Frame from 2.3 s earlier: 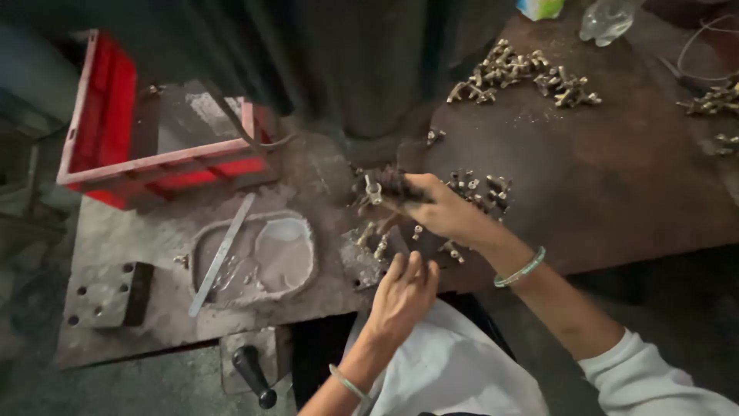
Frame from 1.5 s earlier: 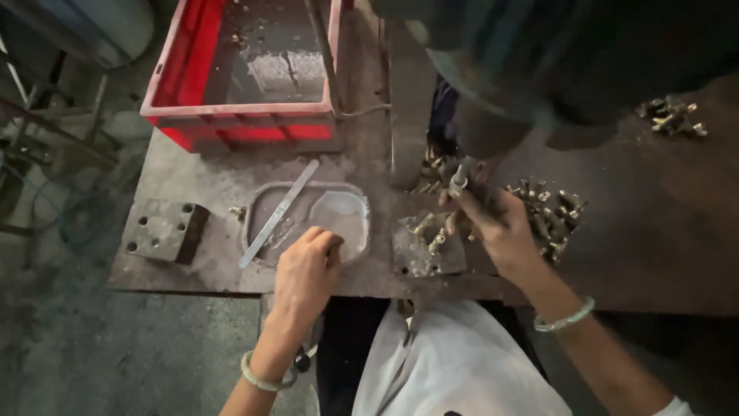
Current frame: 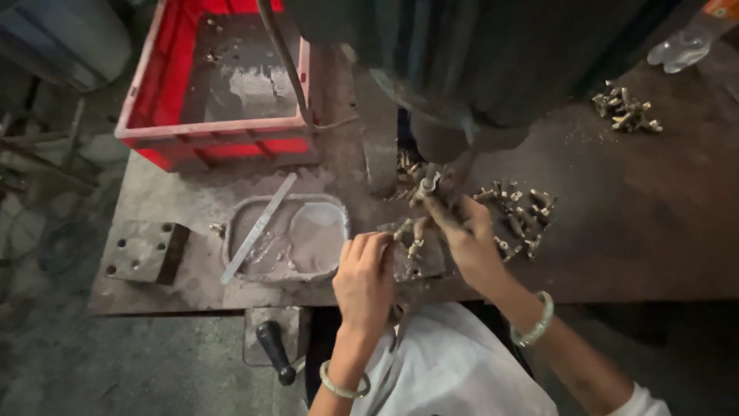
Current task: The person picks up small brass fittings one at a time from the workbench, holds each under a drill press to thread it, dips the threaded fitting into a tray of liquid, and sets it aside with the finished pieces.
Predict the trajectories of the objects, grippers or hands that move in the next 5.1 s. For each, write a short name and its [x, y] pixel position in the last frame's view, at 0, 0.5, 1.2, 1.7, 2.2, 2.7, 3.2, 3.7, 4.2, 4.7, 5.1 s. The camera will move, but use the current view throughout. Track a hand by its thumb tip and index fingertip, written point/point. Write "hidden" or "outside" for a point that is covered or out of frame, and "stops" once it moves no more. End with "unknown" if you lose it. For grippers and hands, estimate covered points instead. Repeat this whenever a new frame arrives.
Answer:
brass valve fitting: [428, 185] [428, 191] [426, 190] [402, 234] stops
brass valve fitting: [402, 229] [386, 246] hidden hidden hidden hidden hidden hidden hidden hidden hidden
brass valve fitting: [416, 246] [416, 246] [416, 246] [416, 246] [420, 218] [424, 190] [408, 204] [419, 196] [419, 192] [412, 196] [433, 183]
brass valve fitting: hidden hidden hidden hidden hidden hidden hidden [487, 272] [445, 261] [413, 252] [413, 252]
left hand: [391, 247]/[389, 237] [385, 257]/[383, 243] [400, 231]/[400, 206] [416, 307]/[418, 293] [411, 260]/[407, 240] [422, 213]/[393, 181] [465, 233]/[461, 217] [460, 280]/[466, 262] [413, 276]/[408, 241] [456, 231]/[452, 225] [347, 271]/[348, 256]
right hand: [429, 201]/[420, 200] [432, 206]/[422, 203] [433, 220]/[427, 207] [455, 322]/[443, 303] [447, 251]/[435, 234] [434, 228]/[447, 211] [422, 223]/[424, 201] [436, 206]/[427, 194] [434, 207]/[420, 196] [436, 208]/[444, 186] [438, 202]/[430, 200]

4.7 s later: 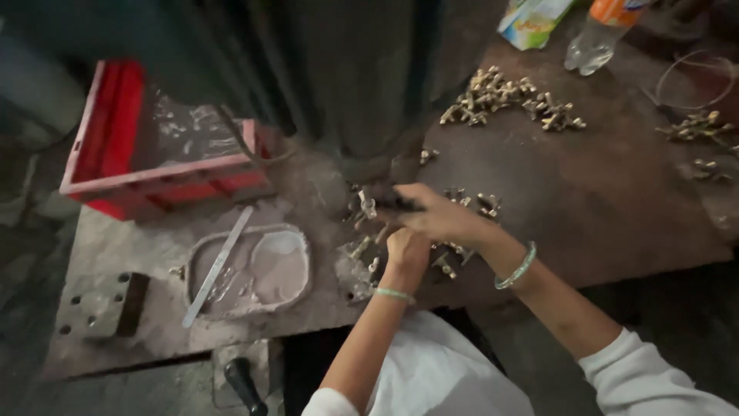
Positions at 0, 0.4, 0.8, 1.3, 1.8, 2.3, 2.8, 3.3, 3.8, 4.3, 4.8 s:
brass valve fitting: [360, 247] [360, 247] [360, 247] [360, 247] [360, 247] [357, 255] [354, 263] [364, 273] [366, 276] [320, 226] hidden
brass valve fitting: [367, 205] [375, 191] [366, 198] [363, 196] [362, 198] [367, 192] [368, 196] [366, 197] [368, 197] [372, 197] [381, 226]
left hand: [422, 235]/[418, 229] [309, 284]/[309, 269] [291, 281]/[298, 269] [322, 288]/[323, 278] [368, 288]/[359, 284] [363, 252]/[356, 229] [354, 272]/[348, 257] [363, 280]/[353, 260] [363, 283]/[353, 263] [329, 231]/[301, 200] [350, 239]/[344, 211]
right hand: [390, 214]/[397, 192] [388, 207]/[381, 207] [379, 214]/[371, 212] [376, 210]/[369, 209] [375, 213]/[368, 212] [377, 208]/[371, 211] [377, 213]/[369, 207] [374, 212]/[368, 209] [376, 212]/[368, 207] [380, 213]/[368, 209] [402, 244]/[403, 229]

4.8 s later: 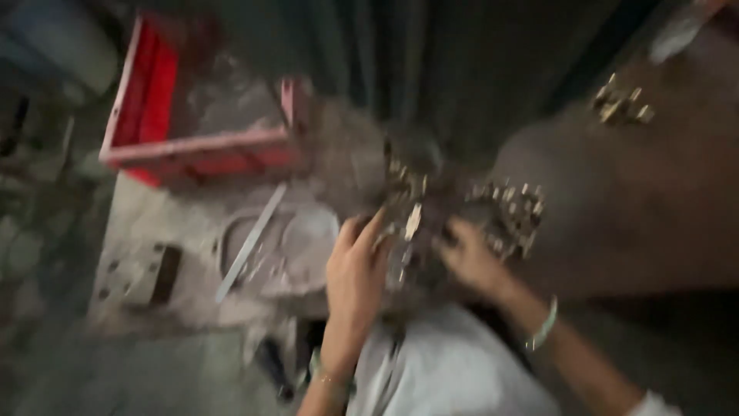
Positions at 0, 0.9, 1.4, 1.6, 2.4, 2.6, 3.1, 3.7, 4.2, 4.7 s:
brass valve fitting: [412, 222] hidden hidden hidden hidden [384, 256] stops
brass valve fitting: [404, 263] [412, 223] [417, 194] [423, 190] [417, 201] [415, 198] [417, 197] [421, 197] [418, 197] [418, 192]
brass valve fitting: hidden hidden hidden hidden hidden hidden [456, 306] [432, 282] [411, 260] [411, 260]
left hand: [386, 237]/[382, 208] [416, 265]/[406, 243] [386, 265]/[372, 240] [385, 237]/[378, 218] [429, 266]/[431, 241] [500, 234]/[494, 216] [455, 305]/[464, 293] [416, 279]/[410, 250] [458, 283]/[459, 274] [315, 282]/[318, 262]
right hand: [432, 241]/[433, 225] [422, 276]/[419, 243] [387, 189]/[396, 205] [389, 182]/[405, 206] [391, 198]/[398, 200] [385, 196]/[394, 197] [380, 219]/[403, 228] [381, 216]/[408, 231] [385, 180]/[391, 186] [389, 181]/[406, 202]

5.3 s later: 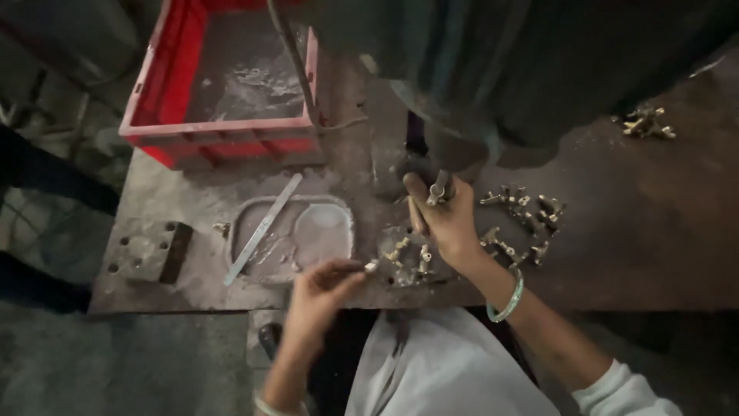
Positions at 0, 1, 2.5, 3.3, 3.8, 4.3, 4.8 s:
brass valve fitting: [439, 191] [439, 189] [442, 214] [416, 236] stops
brass valve fitting: [425, 259] [425, 259] [425, 259] [424, 246] [449, 207] [435, 192] [444, 187]
left hand: [359, 279]/[361, 266] [422, 270]/[422, 243] [410, 227]/[417, 198] [371, 234]/[370, 226] [453, 243]/[423, 199] [470, 307]/[476, 276] [500, 220]/[507, 188]
right hand: [408, 180]/[421, 202] [405, 182]/[419, 210] [435, 225]/[445, 200] [448, 257]/[441, 248] [418, 216]/[417, 198] [412, 178]/[414, 191] [416, 199]/[429, 193]

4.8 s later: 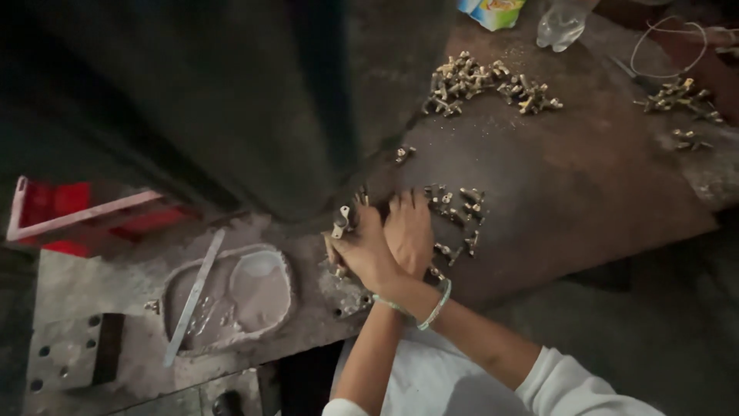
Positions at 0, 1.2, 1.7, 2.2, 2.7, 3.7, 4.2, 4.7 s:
brass valve fitting: hidden hidden hidden hidden [402, 310] [351, 287] stops
left hand: [419, 230]/[417, 198] [461, 224]/[459, 204] [441, 230]/[445, 210] [449, 237]/[452, 205] [407, 326]/[407, 301] [406, 254]/[402, 253] [294, 342]/[302, 321] [252, 330]/[262, 320]
right hand: [328, 235]/[339, 227] [302, 230]/[309, 231] [304, 228]/[320, 238] [305, 222]/[326, 235] [316, 261]/[350, 263] [299, 243]/[325, 252] [314, 208]/[328, 221] [309, 216]/[326, 234]

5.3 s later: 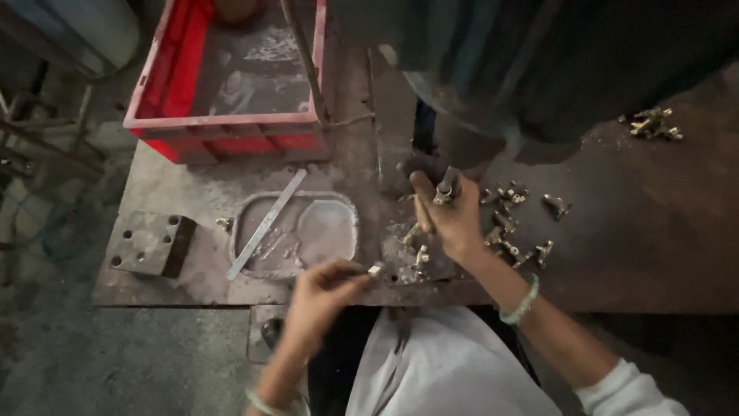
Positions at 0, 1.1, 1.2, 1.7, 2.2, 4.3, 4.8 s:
brass valve fitting: [412, 233] [410, 235] [410, 235] [406, 266] hidden hidden hidden
brass valve fitting: [445, 190] [443, 188] [447, 185] [445, 192] [443, 213] [410, 227] [410, 227]
left hand: [363, 283]/[365, 274] [411, 249]/[414, 232] [419, 242]/[414, 225] [402, 273]/[389, 249] [409, 237]/[413, 209] unknown
right hand: [413, 177]/[423, 195] [420, 172]/[423, 184] [412, 178]/[422, 197] [414, 180]/[426, 195] [443, 216]/[451, 187] [463, 240]/[460, 225] [440, 262]/[437, 242]

